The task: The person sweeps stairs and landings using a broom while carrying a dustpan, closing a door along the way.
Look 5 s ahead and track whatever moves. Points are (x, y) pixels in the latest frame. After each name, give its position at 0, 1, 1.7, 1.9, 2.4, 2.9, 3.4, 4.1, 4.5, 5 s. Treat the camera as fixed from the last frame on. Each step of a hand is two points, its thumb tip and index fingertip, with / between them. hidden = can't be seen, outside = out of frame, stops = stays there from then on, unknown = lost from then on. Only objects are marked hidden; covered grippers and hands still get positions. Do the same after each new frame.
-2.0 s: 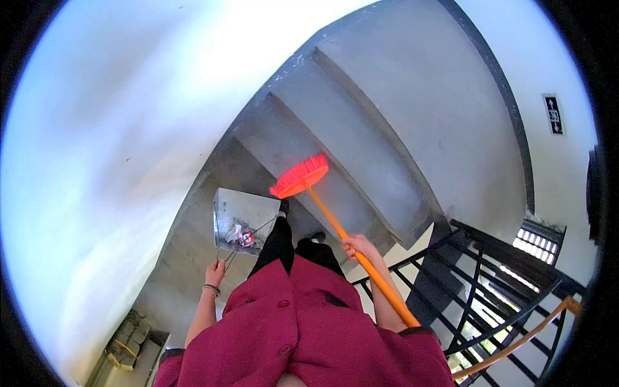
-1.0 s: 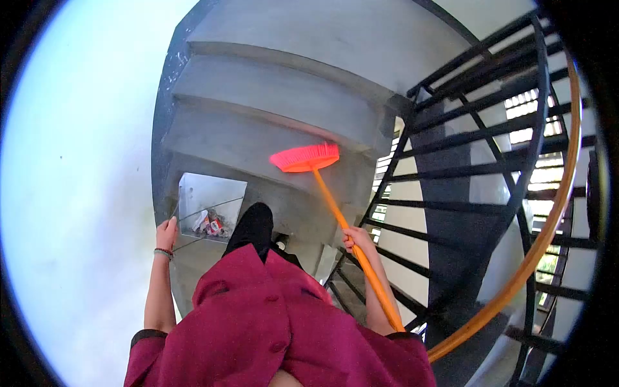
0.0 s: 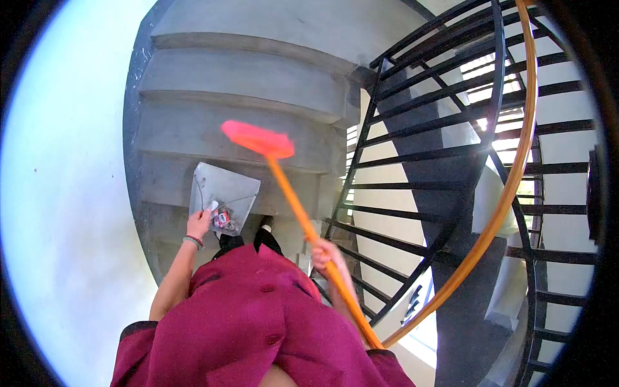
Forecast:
red broom with orange handle: (289, 193) (212, 201) (223, 188) (246, 203) (284, 210) (210, 228) (207, 213) (142, 192) (162, 193) (184, 215)
metal dustpan with wire handle: (223, 198) (186, 205) (198, 227) (192, 224) (195, 202) (184, 207) (162, 203) (133, 218) (147, 232) (158, 234)
left hand: (208, 210)/(207, 219) (178, 235)/(180, 242) (172, 246)/(175, 251) (165, 235)/(166, 239) (164, 211)/(165, 216) (167, 209)/(168, 213) (153, 217)/(153, 222) (133, 245)/(136, 250) (134, 257)/(137, 262) (145, 263)/(147, 268)
right hand: (318, 243)/(308, 240) (246, 224)/(241, 225) (231, 198)/(234, 200) (257, 221)/(258, 224) (288, 240)/(287, 238) (224, 262)/(219, 259) (218, 245)/(216, 243) (155, 202)/(157, 205) (172, 204)/(176, 208) (197, 237)/(198, 239)

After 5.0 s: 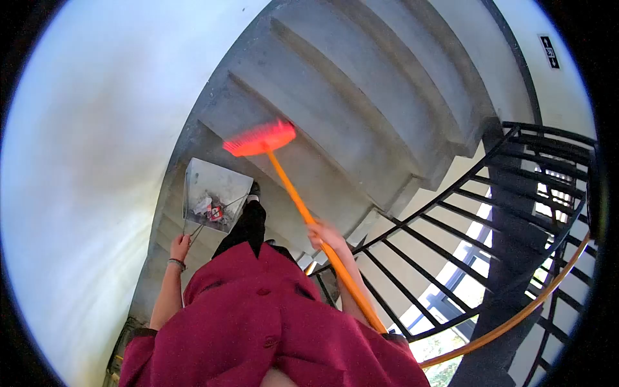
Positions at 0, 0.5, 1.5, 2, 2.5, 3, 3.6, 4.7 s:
red broom with orange handle: (291, 189) (307, 236) (229, 265) (289, 287) (241, 270) (199, 248) (169, 201) (215, 250)
metal dustpan with wire handle: (216, 194) (222, 220) (210, 225) (196, 224) (200, 222) (179, 220) (159, 229) (179, 253)
left hand: (187, 235)/(189, 241) (185, 231)/(185, 238) (193, 227)/(191, 227) (182, 235)/(181, 233) (180, 225)/(178, 223) (160, 231)/(158, 232) (152, 255)/(152, 255) (152, 266)/(152, 271)
right hand: (310, 226)/(309, 229) (311, 262)/(310, 263) (239, 303)/(233, 297) (286, 304)/(280, 299) (244, 307)/(240, 301) (217, 285)/(211, 281) (175, 211)/(178, 214) (220, 265)/(221, 266)

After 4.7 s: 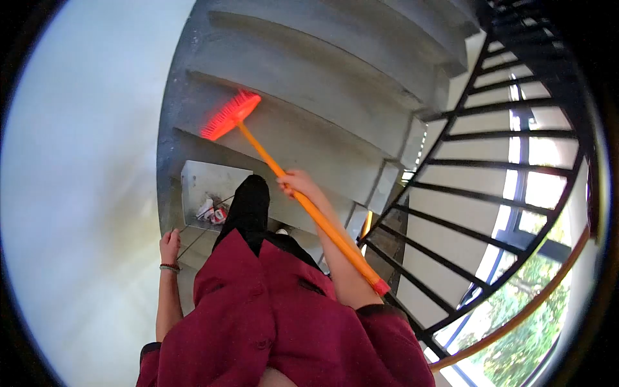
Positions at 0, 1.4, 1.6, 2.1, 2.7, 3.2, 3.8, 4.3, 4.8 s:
red broom with orange handle: (265, 156) (247, 237) (227, 240) (157, 222) (224, 230) (181, 228) (320, 302) (319, 310) (237, 334)
metal dustpan with wire handle: (213, 195) (190, 224) (179, 227) (155, 244) (151, 254) (174, 253) (219, 290) (225, 306) (197, 309)
left hand: (175, 230)/(177, 240) (180, 237)/(180, 239) (174, 244)/(175, 245) (157, 277)/(155, 283) (136, 296)/(136, 301) (157, 300)/(157, 305) (186, 307)/(184, 311) (201, 315)/(198, 318) (189, 320)/(188, 318)
right hand: (280, 178)/(282, 181) (264, 287)/(260, 279) (252, 278)/(246, 272) (179, 239)/(181, 240) (250, 259)/(255, 265) (193, 246)/(198, 248) (324, 319)/(325, 320) (322, 326)/(319, 325) (255, 364)/(251, 358)

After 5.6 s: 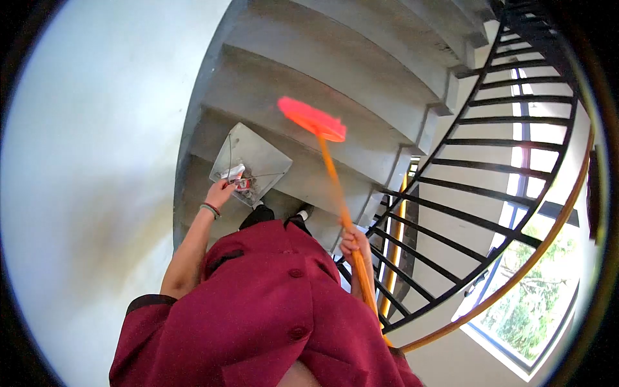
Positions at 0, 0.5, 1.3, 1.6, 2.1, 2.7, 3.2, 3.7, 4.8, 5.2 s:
red broom with orange handle: (334, 178) (244, 185) (324, 217) (357, 261) (354, 265) (335, 267) (305, 279) (278, 276) (177, 261) (159, 226)
metal dustpan with wire handle: (249, 165) (223, 187) (241, 230) (255, 256) (258, 253) (252, 244) (254, 245) (238, 245) (174, 243) (167, 259)
left hand: (234, 186)/(227, 190) (210, 224)/(205, 230) (210, 255)/(210, 259) (218, 280)/(218, 283) (221, 266)/(219, 271) (231, 257)/(228, 262) (229, 250)/(226, 255) (215, 256)/(215, 258) (165, 274)/(166, 277) (167, 293)/(169, 296)
right hand: (352, 228)/(343, 222) (275, 208)/(271, 211) (335, 239)/(334, 238) (360, 282)/(358, 280) (353, 286)/(351, 285) (336, 290)/(332, 287) (309, 316)/(305, 311) (289, 306)/(283, 303) (202, 292)/(202, 290) (168, 236)/(171, 237)

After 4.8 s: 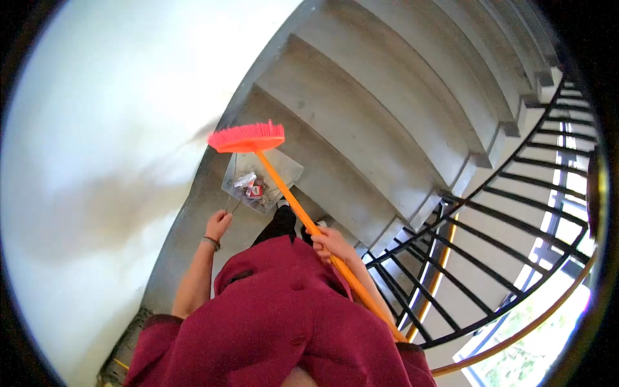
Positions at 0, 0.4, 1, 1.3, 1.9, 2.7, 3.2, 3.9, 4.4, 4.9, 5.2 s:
red broom with orange handle: (286, 193) (265, 143) (355, 216) (355, 217) (418, 287) (402, 301) (396, 300) (332, 305) (277, 293) (245, 210) (292, 247)
metal dustpan with wire handle: (259, 178) (233, 200) (248, 215) (268, 218) (294, 247) (305, 257) (303, 262) (283, 266) (242, 280) (222, 259) (229, 255)
left hand: (230, 216)/(228, 221) (218, 244)/(219, 250) (216, 247)/(215, 254) (230, 252)/(227, 259) (246, 263)/(240, 271) (255, 278)/(250, 286) (262, 279)/(257, 286) (249, 274)/(242, 275) (228, 307)/(223, 310) (205, 291)/(205, 297) (210, 282)/(209, 288)
right hand: (314, 239)/(311, 237) (276, 159)/(280, 161) (366, 251)/(366, 251) (359, 247)/(359, 250) (408, 310)/(406, 311) (394, 319)/(393, 320) (384, 322)/(383, 320) (330, 341)/(328, 334) (299, 318)/(295, 314) (250, 220)/(253, 224) (301, 268)/(302, 270)

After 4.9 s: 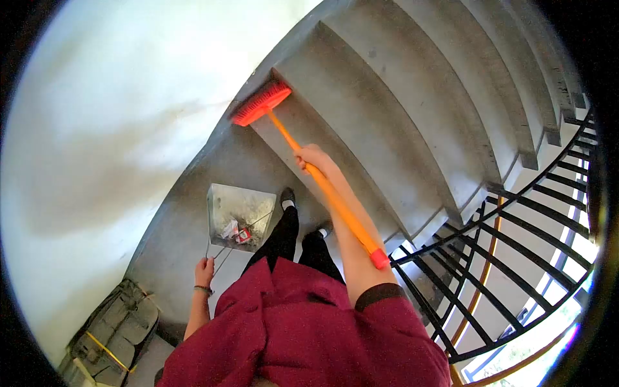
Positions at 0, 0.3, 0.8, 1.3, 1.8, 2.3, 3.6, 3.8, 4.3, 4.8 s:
red broom with orange handle: (290, 139) (343, 203) (335, 200) (391, 309) (382, 321) (370, 312) (356, 313) (331, 299) (246, 226) (271, 169)
metal dustpan with wire handle: (240, 217) (249, 213) (264, 224) (299, 273) (301, 295) (283, 289) (271, 283) (251, 278) (211, 242) (208, 230)
left hand: (212, 259)/(210, 268) (219, 248)/(216, 256) (224, 266)/(220, 273) (259, 303)/(254, 308) (260, 322)/(256, 327) (239, 315)/(234, 319) (230, 321)/(225, 322) (221, 315)/(219, 319) (189, 282)/(188, 288) (184, 265)/(183, 272)
right hand: (295, 154)/(298, 160) (354, 231)/(354, 234) (336, 221)/(337, 225) (385, 329)/(384, 330) (378, 337)/(375, 339) (363, 328)/(361, 328) (354, 332)/(349, 330) (338, 321)/(333, 318) (268, 267)/(270, 271) (287, 196)/(291, 202)

